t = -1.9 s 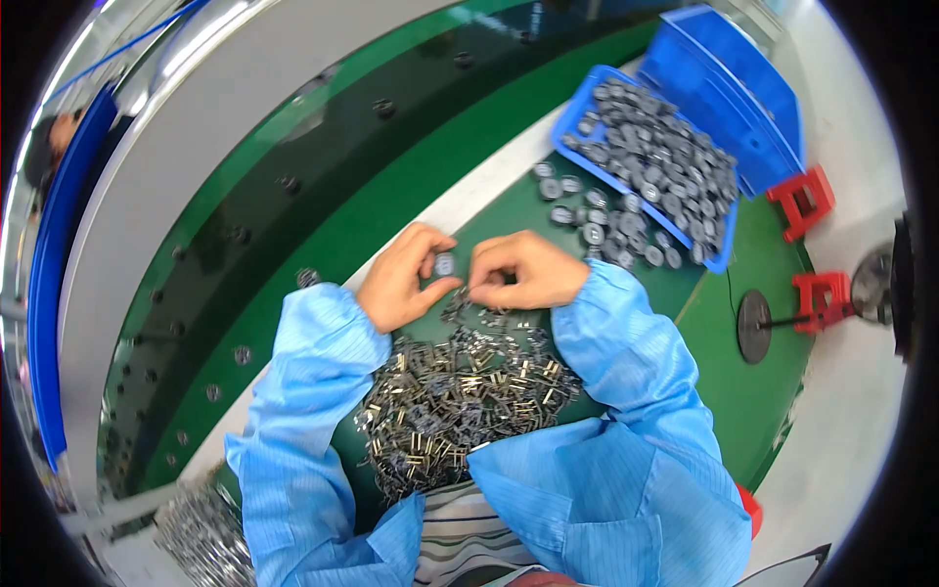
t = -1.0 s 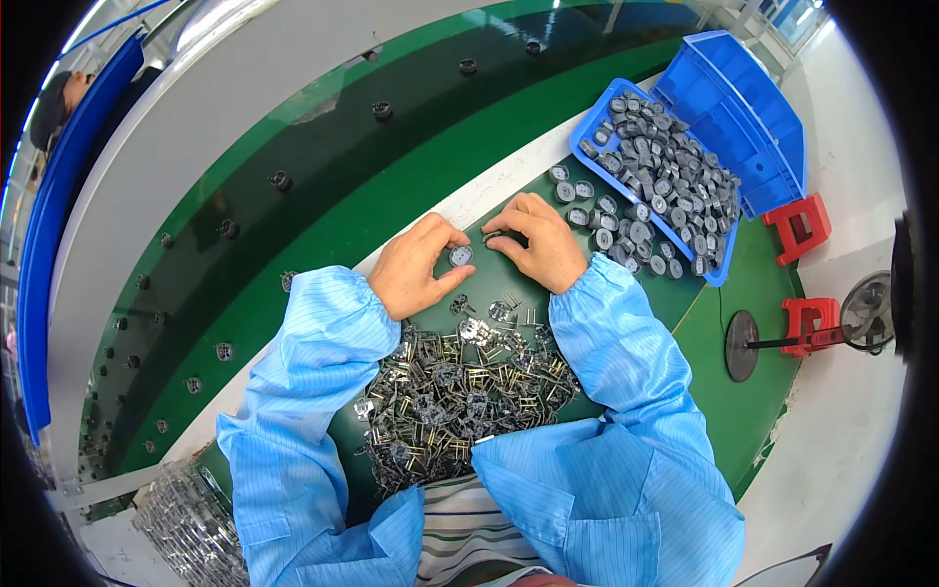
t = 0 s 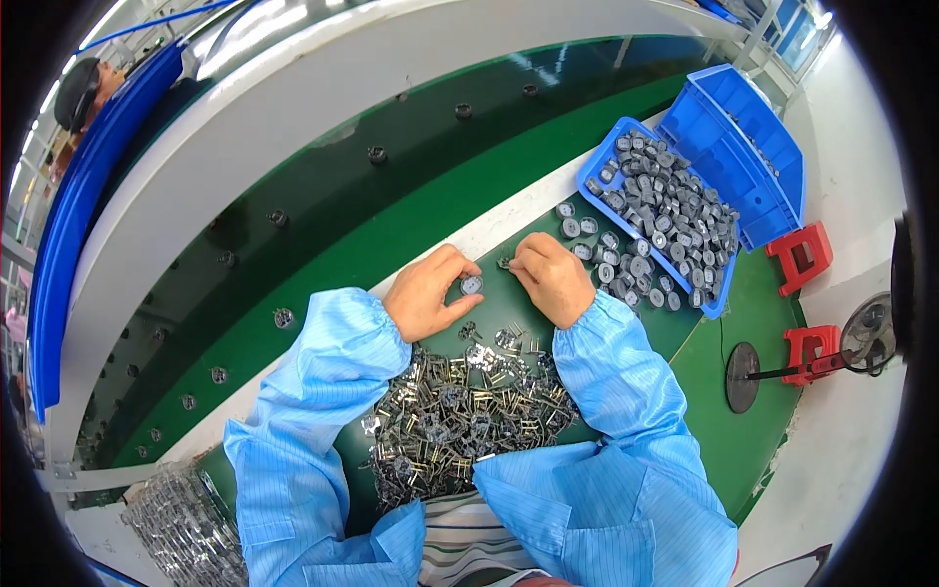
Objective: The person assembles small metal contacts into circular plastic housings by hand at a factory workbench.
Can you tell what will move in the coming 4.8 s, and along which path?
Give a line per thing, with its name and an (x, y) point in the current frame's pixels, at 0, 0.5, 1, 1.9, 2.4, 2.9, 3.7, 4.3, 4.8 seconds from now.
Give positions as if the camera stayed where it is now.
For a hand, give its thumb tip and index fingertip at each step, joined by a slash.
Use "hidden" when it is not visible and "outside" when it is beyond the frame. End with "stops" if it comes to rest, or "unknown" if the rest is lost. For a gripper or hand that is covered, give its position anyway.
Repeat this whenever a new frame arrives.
round gray plastic housing: (471, 283) (458, 284) (459, 287) (459, 285) (444, 242) (266, 324) stops
pronged metal contact: (505, 264) (475, 278) (491, 264) (460, 282) (445, 239) (266, 322) stops
pronged metal contact: hidden hidden hidden hidden hidden (468, 328) (468, 328) (462, 330) (492, 295)
left hand: (478, 300)/(477, 273) (481, 301)/(471, 269) (480, 317)/(481, 279) (475, 303)/(468, 278) (432, 256)/(425, 236) (481, 301)/(490, 266) (472, 291)/(466, 267) (465, 291)/(477, 264) (475, 286)/(477, 260)
right hand: (518, 269)/(519, 264) (505, 266)/(509, 257) (510, 253)/(514, 250) (480, 282)/(486, 273) (538, 235)/(547, 204) (536, 248)/(529, 232) (487, 270)/(491, 264) (472, 335)/(472, 324) (506, 280)/(509, 275)

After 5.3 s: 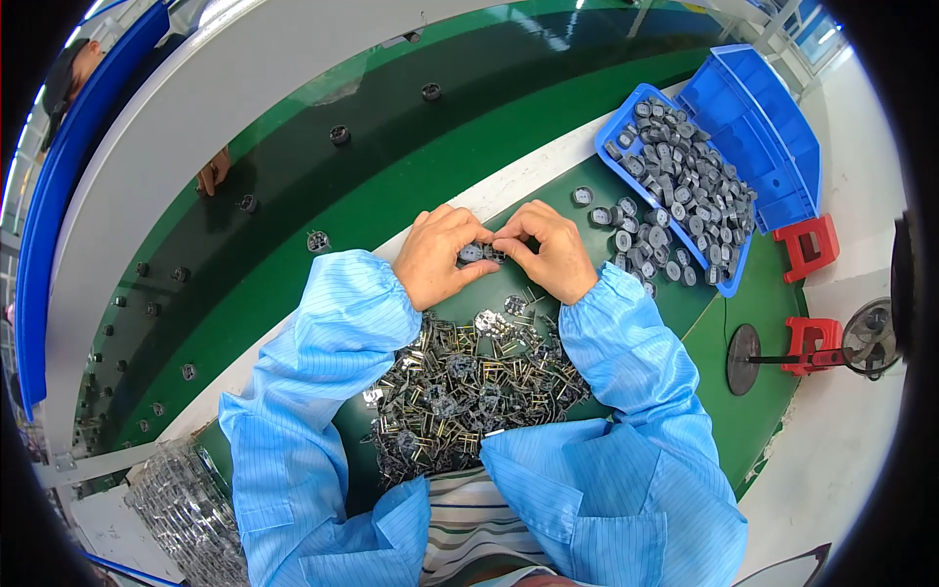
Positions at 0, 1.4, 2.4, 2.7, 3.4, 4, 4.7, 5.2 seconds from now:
round gray plastic housing: (491, 251) hidden (311, 283) stops
round gray plastic housing: (471, 252) (483, 257) (483, 257) (483, 257) (483, 262) (413, 192) (396, 214) (396, 214)
pronged metal contact: (493, 249) hidden (311, 282) stops
pronged metal contact: hidden (513, 319) (512, 247) (518, 247) (486, 259) (417, 190) (397, 212) (397, 212)
left hand: (489, 269)/(488, 242) (441, 260)/(458, 227) (495, 277)/(489, 241) (491, 277)/(484, 240) (491, 283)/(474, 251) (414, 206)/(399, 180) (463, 228)/(425, 257) (463, 227)/(432, 248)
right hand: (502, 244)/(506, 238) (518, 327)/(513, 316) (516, 244)/(521, 237) (521, 238)/(526, 233) (490, 255)/(500, 248) (534, 304)/(519, 297) (514, 252)/(508, 243) (532, 231)/(523, 224)

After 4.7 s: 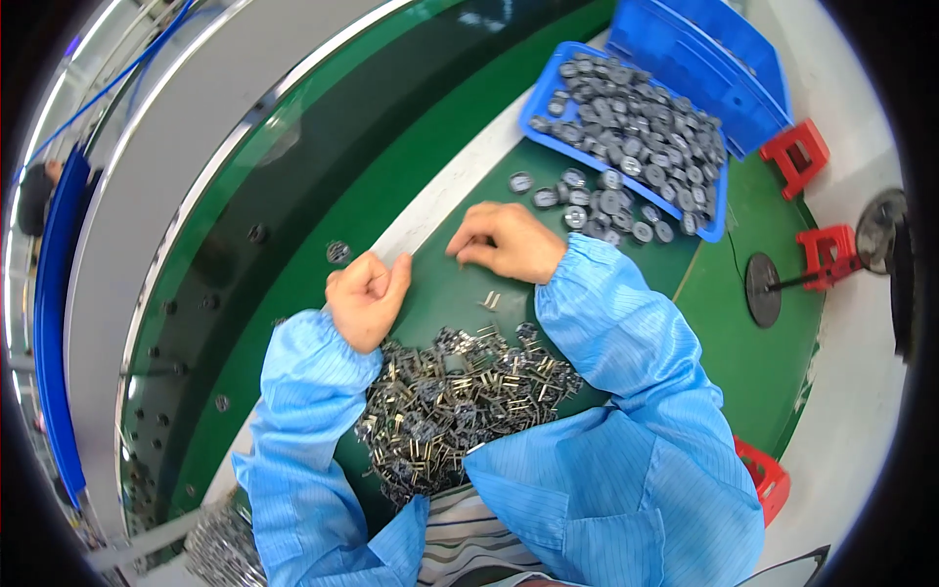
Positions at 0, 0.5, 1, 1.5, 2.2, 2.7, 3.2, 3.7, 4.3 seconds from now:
round gray plastic housing: hidden hidden hidden (406, 287) (395, 291) (382, 295) (374, 300) (380, 295) hidden
round gray plastic housing: hidden hidden hidden hidden hidden hidden (535, 205) (535, 205) (465, 238)
round gray plastic housing: hidden hidden hidden hidden hidden hidden (521, 215) (521, 215) (447, 243)
pronged metal contact: hidden hidden hidden hidden (407, 271) (400, 289) (369, 308) (379, 293) hidden
left hand: (404, 256)/(374, 295) (406, 254)/(381, 284) (445, 283)/(421, 229) (449, 285)/(431, 234) (444, 299)/(441, 266) (446, 291)/(434, 265) (452, 292)/(433, 264) (449, 293)/(431, 267) (406, 259)/(376, 222)
right hand: (466, 263)/(458, 256) (480, 236)/(468, 232) (463, 239)/(452, 233) (445, 257)/(440, 256) (464, 246)/(466, 238) (474, 255)/(464, 247) (452, 269)/(455, 261) (443, 271)/(441, 260) (450, 246)/(451, 230)

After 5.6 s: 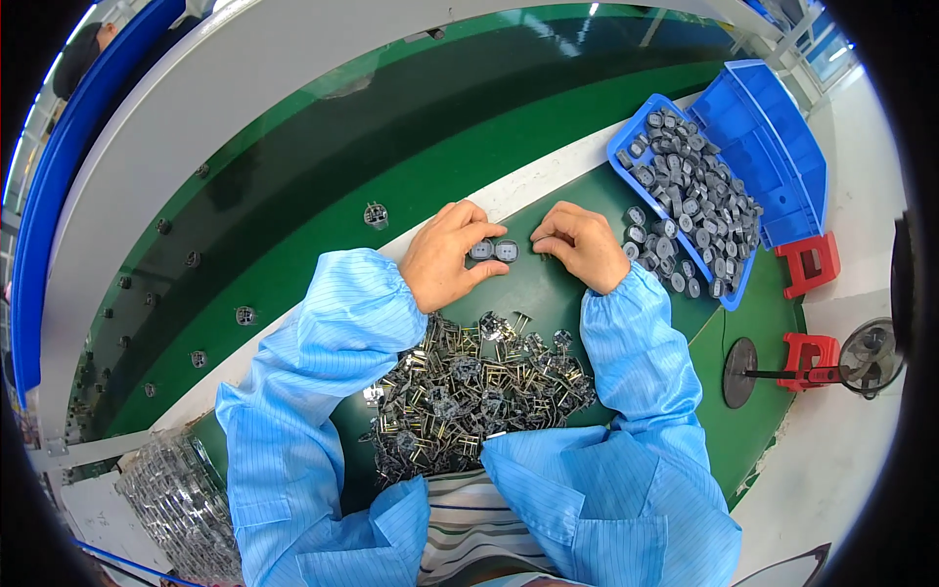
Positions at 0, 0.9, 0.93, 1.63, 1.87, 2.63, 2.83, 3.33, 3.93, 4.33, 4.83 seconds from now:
round gray plastic housing: (505, 251) (506, 257) (507, 256) (511, 258) (507, 258) (501, 226) (436, 181) (389, 214) stops
round gray plastic housing: (481, 249) (477, 257) (476, 256) (479, 257) (480, 258) (457, 267) (457, 267) (471, 260) (497, 257) (500, 261) (506, 237)
pronged metal contact: (536, 247) (539, 241) (543, 239) (518, 248) (513, 256) (509, 225) (437, 179) (390, 212) stops
pronged metal contact: hidden hidden hidden hidden hidden (540, 320) (536, 282) (528, 264) (525, 247) (505, 259) (517, 233)
left hand: (499, 268)/(502, 237) (500, 276)/(505, 246) (499, 275)/(504, 243) (499, 276)/(496, 246) (500, 275)/(499, 246) (482, 246)/(482, 218) (430, 196)/(422, 179) (470, 284)/(485, 257) (492, 284)/(495, 242) (499, 277)/(489, 246) (482, 252)/(472, 227)
right hand: (536, 246)/(536, 236) (540, 249)/(538, 239) (538, 249)/(536, 237) (512, 242)/(516, 237) (509, 250)/(519, 245) (519, 319)/(519, 307) (514, 287)/(516, 284) (521, 266)/(514, 254) (520, 242)/(525, 237) (505, 254)/(513, 247) (537, 236)/(549, 220)

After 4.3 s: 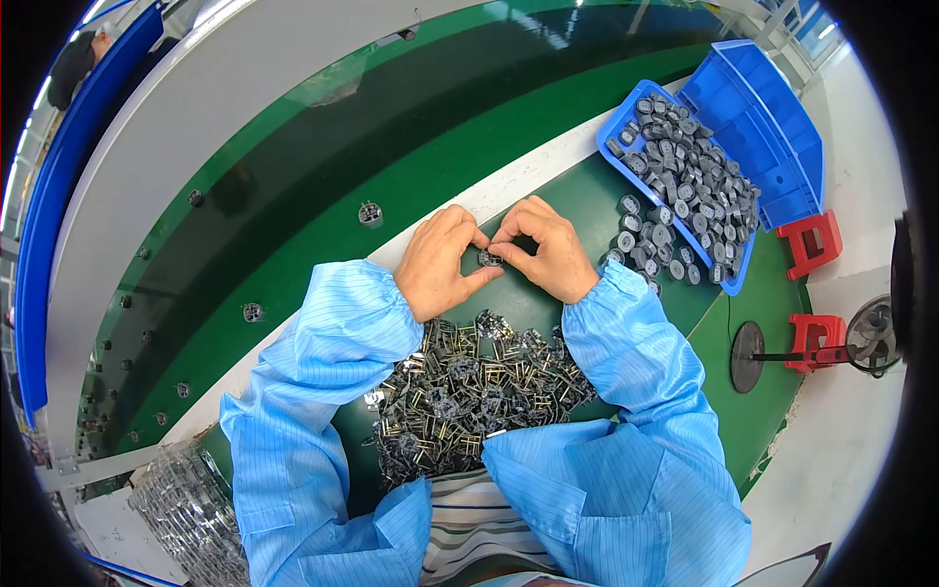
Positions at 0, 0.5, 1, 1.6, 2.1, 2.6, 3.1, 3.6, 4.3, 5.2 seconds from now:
round gray plastic housing: (489, 258) (480, 236) (222, 353) stops
round gray plastic housing: hidden hidden hidden hidden (520, 248) (507, 240) (501, 246) (493, 257) (518, 250) (503, 261)
round gray plastic housing: hidden hidden hidden hidden (484, 252) (464, 246) (461, 252) (466, 256) (473, 245) (477, 257)
pronged metal contact: (489, 257) (481, 233) (222, 353) stops
pronged metal contact: hidden hidden hidden hidden hidden (497, 336) (539, 252) (538, 254) (528, 247) (519, 259)
left hand: (493, 274)/(480, 244) (474, 251)/(462, 226) (484, 257)/(486, 202) (485, 270)/(499, 214) (489, 267)/(495, 239) (480, 259)/(491, 226) (482, 264)/(487, 238) (490, 274)/(490, 244) (472, 259)/(481, 238) (493, 275)/(500, 241)
right hand: (497, 251)/(505, 243) (528, 230)/(539, 214) (605, 241)/(625, 215) (532, 270)/(516, 240) (525, 272)/(532, 253) (490, 348)/(484, 334) (524, 259)/(528, 253) (545, 243)/(539, 236) (501, 255)/(504, 239) (519, 251)/(525, 244)

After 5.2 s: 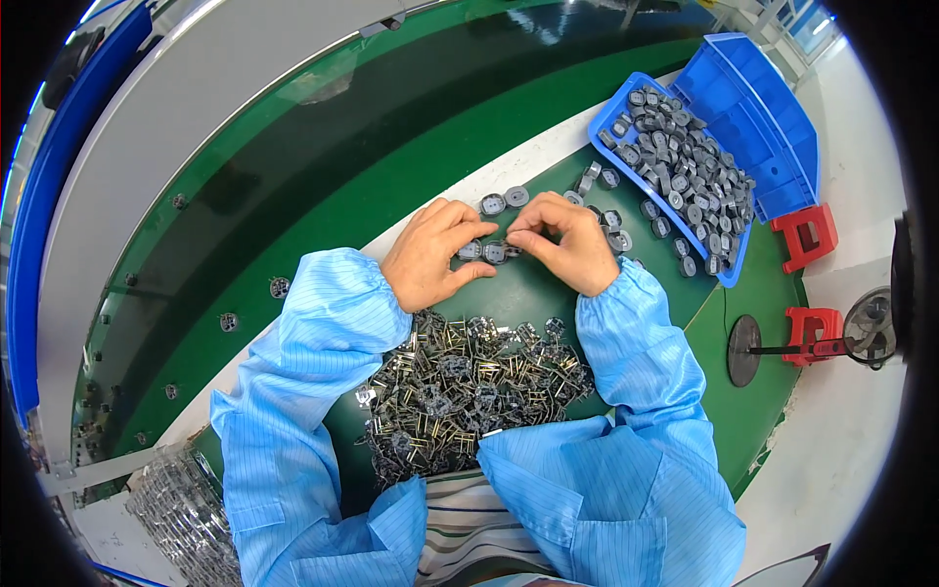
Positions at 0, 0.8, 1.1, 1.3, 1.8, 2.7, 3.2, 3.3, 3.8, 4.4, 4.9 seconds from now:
round gray plastic housing: (494, 252) (481, 241) (403, 177) (389, 186) (335, 221) stops
round gray plastic housing: (469, 251) (442, 257) (442, 257) (451, 259) (471, 263) (472, 247) (474, 256) (472, 254) (471, 246) (469, 246) (401, 185)
pronged metal contact: (511, 249) (487, 241) (406, 175) (391, 184) (335, 219) stops
pronged metal contact: hidden hidden hidden hidden (509, 345) (509, 233) (515, 240) (519, 244) (499, 242) (469, 244) (401, 182)
pronged metal contact: hidden hidden hidden hidden hidden (508, 238) (495, 269) stops
left hand: (486, 270)/(492, 235) (482, 259)/(480, 232) (404, 191)/(397, 171) (425, 199)/(429, 168) (476, 284)/(491, 259) (476, 264)/(480, 234) (486, 281)/(483, 240) (479, 282)/(480, 238) (480, 267)/(475, 231) (477, 261)/(470, 232) (422, 197)/(406, 169)
right hand: (512, 245)/(518, 238) (500, 244)/(508, 235) (471, 293)/(445, 268) (468, 293)/(444, 272) (520, 363)/(500, 339) (525, 223)/(526, 209) (523, 242)/(535, 244) (530, 242)/(547, 244) (506, 241)/(510, 233) (481, 239)/(484, 228) (500, 269)/(500, 259)

